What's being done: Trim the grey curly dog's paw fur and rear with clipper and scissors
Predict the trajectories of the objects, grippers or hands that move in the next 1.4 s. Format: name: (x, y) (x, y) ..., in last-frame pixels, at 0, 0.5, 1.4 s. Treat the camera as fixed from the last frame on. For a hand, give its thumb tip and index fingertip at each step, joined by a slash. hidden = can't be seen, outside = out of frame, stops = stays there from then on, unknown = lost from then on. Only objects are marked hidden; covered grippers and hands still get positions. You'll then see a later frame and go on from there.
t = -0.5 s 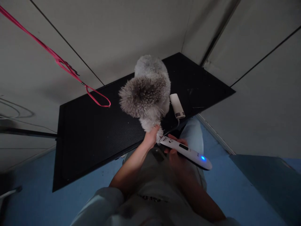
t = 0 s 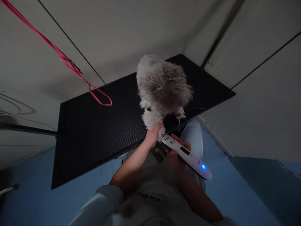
white electric pet clipper: hidden (186, 144) (164, 150)
grey curly dog: (158, 89) (162, 91) (163, 98)
left hand: (161, 122)/(159, 122) (163, 118)/(161, 120) (162, 129)/(163, 135)

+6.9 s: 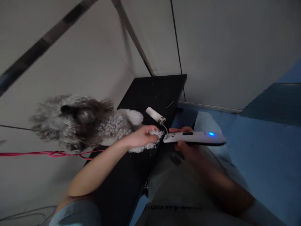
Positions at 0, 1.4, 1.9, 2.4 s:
white electric pet clipper: hidden (182, 156) (178, 158) (195, 153)
grey curly dog: (96, 126) (97, 137) (128, 130) (125, 128)
left hand: (160, 140)/(159, 137) (156, 135)/(154, 139) (157, 143)/(155, 142) (157, 149)/(157, 146)

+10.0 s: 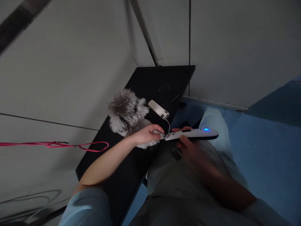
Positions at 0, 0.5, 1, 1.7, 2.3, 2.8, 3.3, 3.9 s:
white electric pet clipper: (192, 134) (186, 147) (188, 142) (191, 134) (191, 132) (176, 125) (186, 125) (184, 130)
left hand: (161, 138)/(164, 133) (161, 133)/(163, 131) (161, 137)/(164, 128) (160, 135)/(161, 129) (161, 139)/(161, 134) (160, 143)/(161, 137) (156, 135)/(157, 128) (156, 136)/(156, 130)
right hand: (178, 135)/(181, 132) (170, 148)/(176, 138) unknown

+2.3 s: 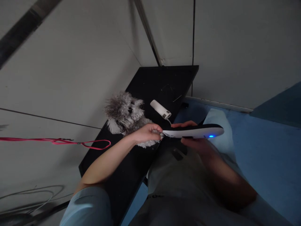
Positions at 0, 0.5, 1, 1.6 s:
white electric pet clipper: (193, 132) (178, 124) (188, 125) (185, 130)
grey curly dog: (126, 117) (125, 117) (125, 117) (132, 119)
left hand: (162, 139)/(162, 134) (161, 143)/(162, 136) (157, 135)/(159, 127) (157, 136)/(158, 130)
right hand: (179, 140)/(182, 129) (174, 138)/(164, 126) (176, 132)/(178, 123) (173, 136)/(175, 127)

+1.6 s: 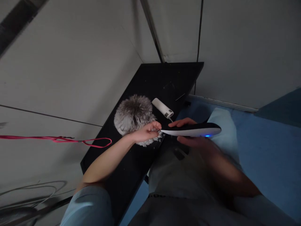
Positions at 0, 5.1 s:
white electric pet clipper: (191, 131) (188, 152)
left hand: (160, 136)/(161, 130) (149, 138)/(149, 137)
right hand: (177, 137)/(179, 128) (177, 154)/(178, 142)

